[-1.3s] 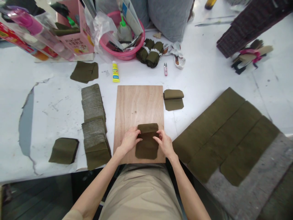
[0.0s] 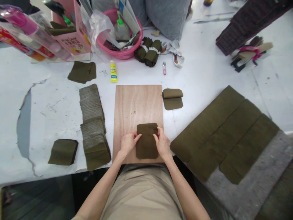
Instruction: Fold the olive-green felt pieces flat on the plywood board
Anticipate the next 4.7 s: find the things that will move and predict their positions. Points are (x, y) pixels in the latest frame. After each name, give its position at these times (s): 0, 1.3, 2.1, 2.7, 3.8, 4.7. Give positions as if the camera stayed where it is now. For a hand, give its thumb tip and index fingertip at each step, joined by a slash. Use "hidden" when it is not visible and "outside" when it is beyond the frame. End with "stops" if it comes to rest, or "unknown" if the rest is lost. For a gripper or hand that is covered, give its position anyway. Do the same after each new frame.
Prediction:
olive-green felt piece with rounded corners: (147, 142) (148, 143) (148, 147) (147, 148) (147, 145) (171, 172)
left hand: (141, 134)/(136, 140) (146, 140)/(145, 129) (146, 138)/(146, 126) (145, 138)/(143, 136) (144, 146)/(142, 149) (175, 168)/(171, 159)
right hand: (156, 134)/(157, 128) (155, 131)/(154, 129) (155, 138)/(154, 139) (154, 140)/(154, 135) (154, 141)/(156, 144) (188, 172)/(180, 170)

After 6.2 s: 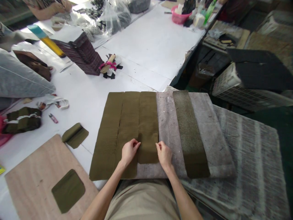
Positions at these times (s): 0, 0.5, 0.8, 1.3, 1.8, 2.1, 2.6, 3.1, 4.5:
left hand: (139, 143)/(137, 146) (140, 143)/(137, 146) (140, 143)/(137, 146) (140, 143)/(137, 146) (140, 143)/(137, 146) (140, 143)/(137, 146) (140, 143)/(137, 146) (147, 144)/(149, 135) (144, 166)/(145, 162)

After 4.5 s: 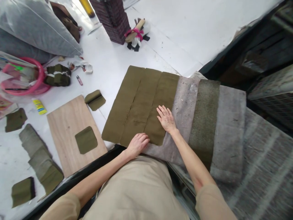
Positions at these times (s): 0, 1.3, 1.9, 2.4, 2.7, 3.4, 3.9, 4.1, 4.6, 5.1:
left hand: (148, 143)/(150, 141) (151, 142)/(148, 149) (159, 139)/(159, 129) (159, 144)/(159, 127) (147, 148)/(149, 136) (78, 147)/(80, 144) (77, 145)/(80, 144) (77, 143)/(79, 144) (77, 142)/(75, 133) (79, 140)/(79, 137)

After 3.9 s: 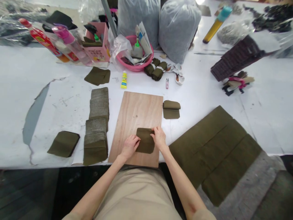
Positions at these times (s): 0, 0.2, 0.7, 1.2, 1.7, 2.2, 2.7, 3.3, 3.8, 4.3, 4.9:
left hand: (139, 142)/(140, 142) (139, 141)/(140, 142) (140, 139)/(145, 131) (141, 138)/(141, 134) (141, 138)/(138, 142) (141, 138)/(138, 143) (140, 138)/(138, 143) (140, 138)/(135, 138) (140, 138)/(136, 135) stops

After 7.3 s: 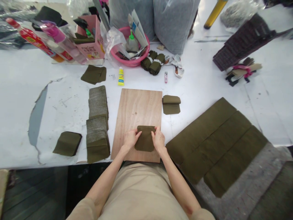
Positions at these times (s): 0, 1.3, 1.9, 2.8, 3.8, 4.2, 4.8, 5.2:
olive-green felt piece with rounded corners: (145, 139) (145, 138) (145, 138) (146, 139) (181, 173) (218, 190) (215, 186) (215, 186)
left hand: (141, 132)/(138, 135) (140, 132)/(137, 132) (140, 132)/(137, 132) (142, 132)/(143, 127) (184, 166)/(177, 159) (217, 180)/(208, 176) (212, 172)/(206, 171) (212, 172)/(206, 171)
right hand: (153, 132)/(155, 129) (153, 132)/(153, 132) (152, 132)/(152, 132) (152, 131)/(151, 130) (189, 172)/(187, 175) (229, 196)/(223, 198) (224, 191)/(221, 193) (223, 190)/(220, 193)

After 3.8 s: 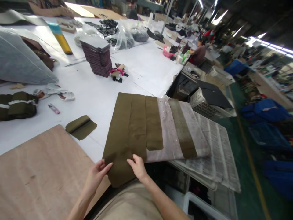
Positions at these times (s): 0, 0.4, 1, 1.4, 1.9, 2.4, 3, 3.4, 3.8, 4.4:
olive-green felt piece with rounded corners: (121, 169) (155, 146) stops
left hand: (113, 163)/(111, 163) (148, 142)/(145, 145) (147, 140)/(145, 143) (147, 140)/(145, 143) (148, 140)/(146, 143) (148, 139)/(146, 143) (148, 140)/(146, 143) (148, 140)/(146, 140) (149, 139)/(150, 133) (150, 139)/(146, 141)
right hand: (128, 160)/(131, 163) (161, 142)/(161, 146) (161, 142)/(162, 144) (161, 142)/(162, 145) (161, 142)/(162, 145) (160, 142)/(162, 145) (161, 141)/(163, 141) (160, 137)/(161, 134) (162, 138)/(161, 137) (161, 140)/(162, 133)

